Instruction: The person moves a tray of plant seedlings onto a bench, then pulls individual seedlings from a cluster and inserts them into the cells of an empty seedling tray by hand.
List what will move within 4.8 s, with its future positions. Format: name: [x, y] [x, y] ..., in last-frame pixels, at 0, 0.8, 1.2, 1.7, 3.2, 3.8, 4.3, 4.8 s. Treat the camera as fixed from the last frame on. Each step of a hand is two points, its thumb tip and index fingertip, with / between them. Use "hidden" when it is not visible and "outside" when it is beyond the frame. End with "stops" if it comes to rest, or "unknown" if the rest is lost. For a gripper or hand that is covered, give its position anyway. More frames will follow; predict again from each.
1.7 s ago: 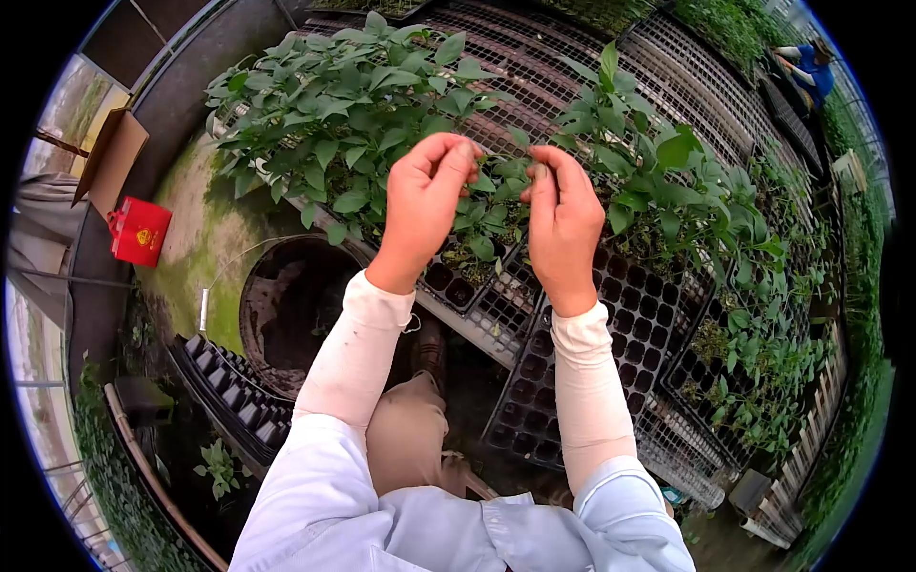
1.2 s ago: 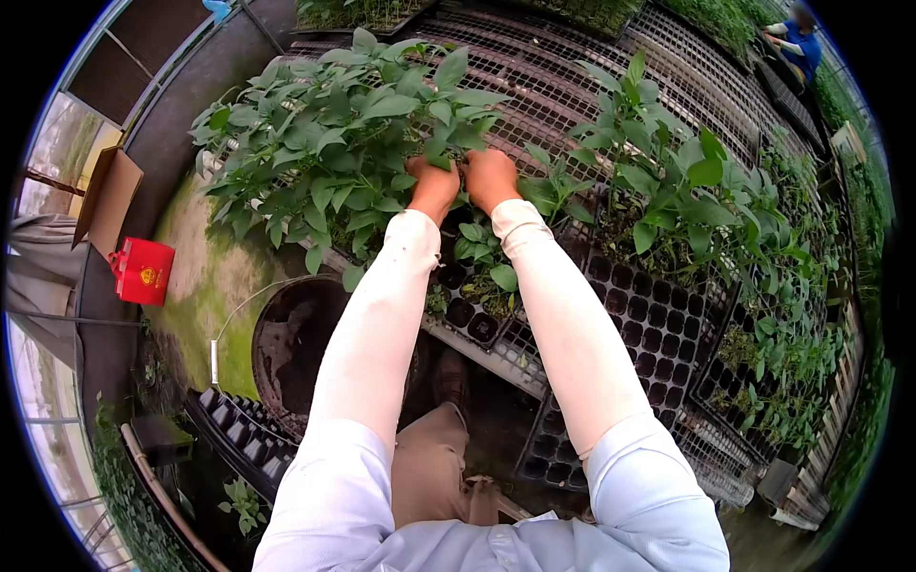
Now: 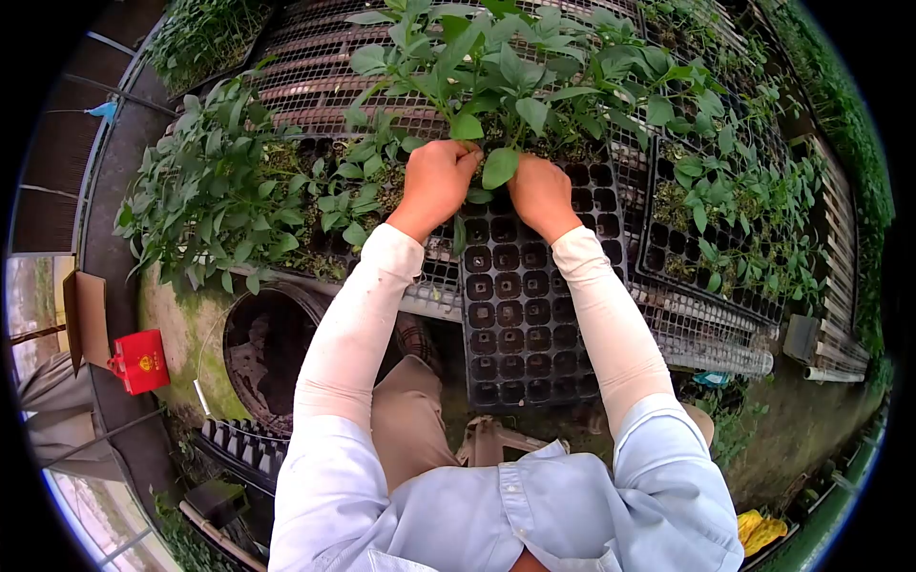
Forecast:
black tray of dense leafy seedlings: [279, 203] [279, 203] [279, 203] [282, 221] [290, 166] [305, 180] [295, 182] [295, 182]
green seedling with oval leaves: [479, 97] [487, 119] [487, 119] [487, 119] hidden hidden hidden hidden
slender seedling with pointed leaves: hidden hidden hidden hidden hidden hidden [295, 189] [332, 145]
left hand: [480, 151]/[476, 151] [455, 177]/[465, 160] [357, 258]/[364, 245] [288, 280]/[276, 266] [322, 251]/[326, 246] [352, 263]/[354, 253] [320, 275]/[304, 260] [350, 232]/[330, 216]
right hand: [514, 169]/[512, 168] [513, 203]/[509, 191] [472, 203]/[469, 199] [416, 266]/[416, 244] [338, 163]/[336, 158] [351, 190]/[350, 184] [347, 216]/[342, 212] [366, 204]/[364, 197]

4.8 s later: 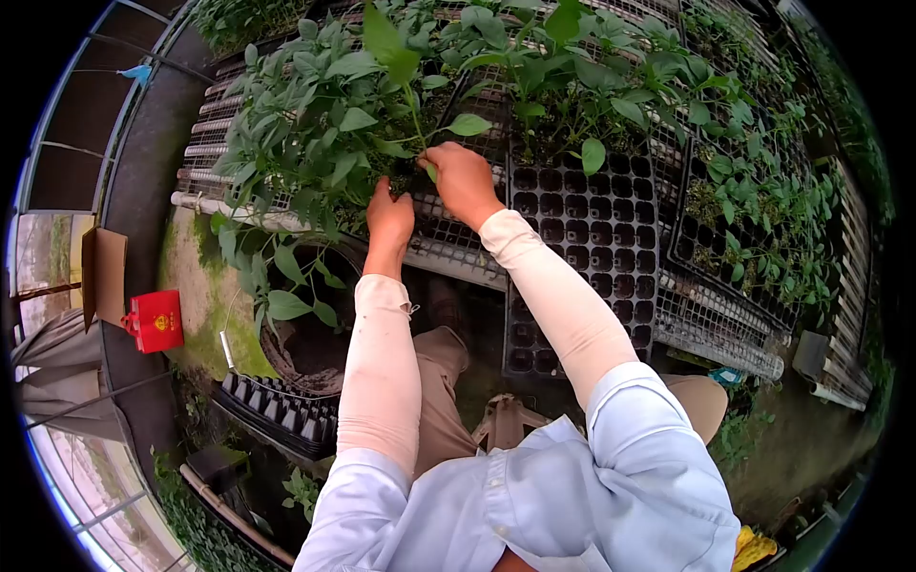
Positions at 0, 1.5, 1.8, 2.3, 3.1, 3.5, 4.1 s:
slender seedling with pointed leaves: [411, 103] [614, 108] [600, 102] [585, 90] hidden hidden hidden
tall long-stemmed seedling: hidden hidden hidden [323, 171] [152, 238] [167, 228] [611, 103]
small thin seedling: hidden hidden hidden hidden [357, 205] [422, 157] [688, 124]
left hand: [407, 192]/[386, 176] [527, 208]/[522, 185] [386, 247]/[384, 237] [360, 197]/[357, 193] [260, 243]/[266, 247] [287, 223]/[301, 221] [621, 173]/[617, 164]
right hand: [431, 164]/[429, 158] [616, 164]/[617, 160] [595, 163]/[599, 159] [518, 200]/[514, 188] [373, 238]/[371, 227] [419, 232]/[423, 226] [664, 163]/[664, 162]

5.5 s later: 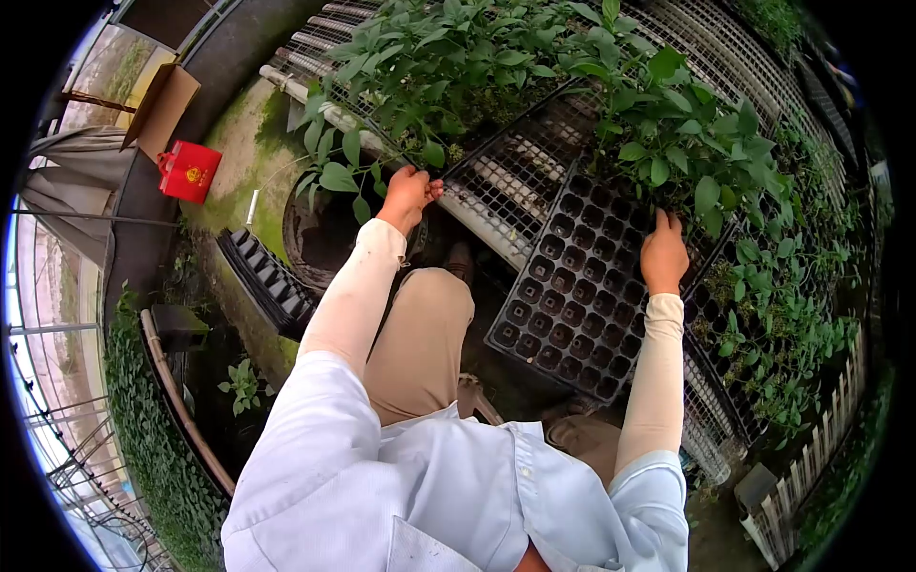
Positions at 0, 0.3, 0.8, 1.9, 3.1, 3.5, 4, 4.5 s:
drooping broad-leaved seedling: [346, 164] [353, 159] [352, 138] [499, 116] [688, 207] [684, 212] [697, 207] [697, 207]
left hand: [429, 170]/[423, 165] [418, 143]/[409, 137] [421, 143]/[405, 141] [557, 172]/[563, 174] [670, 234]/[670, 223] [649, 234]/[654, 232] [611, 234]/[617, 215] [443, 127]/[439, 113]
right hand: [657, 234]/[659, 210] [610, 278]/[608, 260] [581, 313]/[577, 301] [624, 321]/[623, 308] [678, 308]/[681, 291] [675, 273]/[681, 255] [660, 268]/[664, 252] [480, 148]/[477, 136]

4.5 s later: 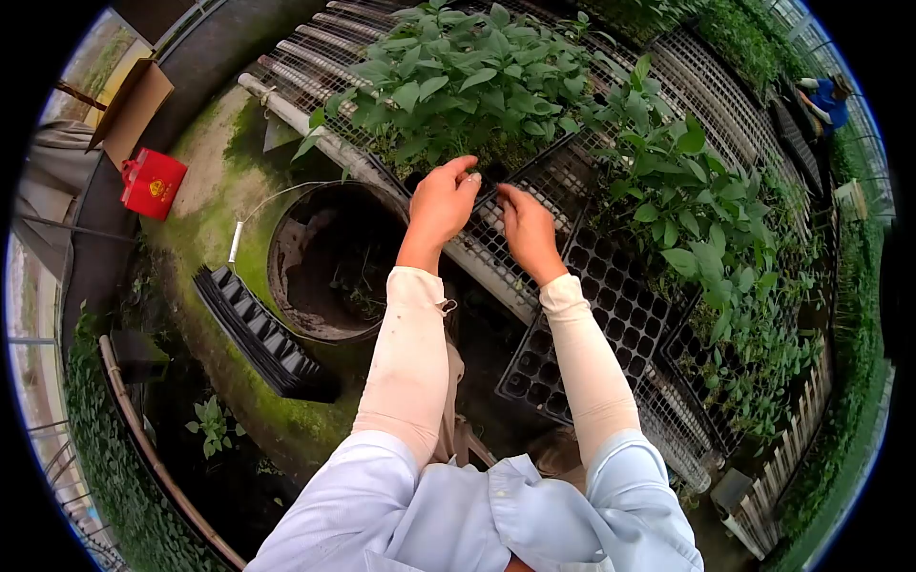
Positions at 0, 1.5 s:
right hand: [508, 203]/[504, 188] [518, 194]/[521, 195]

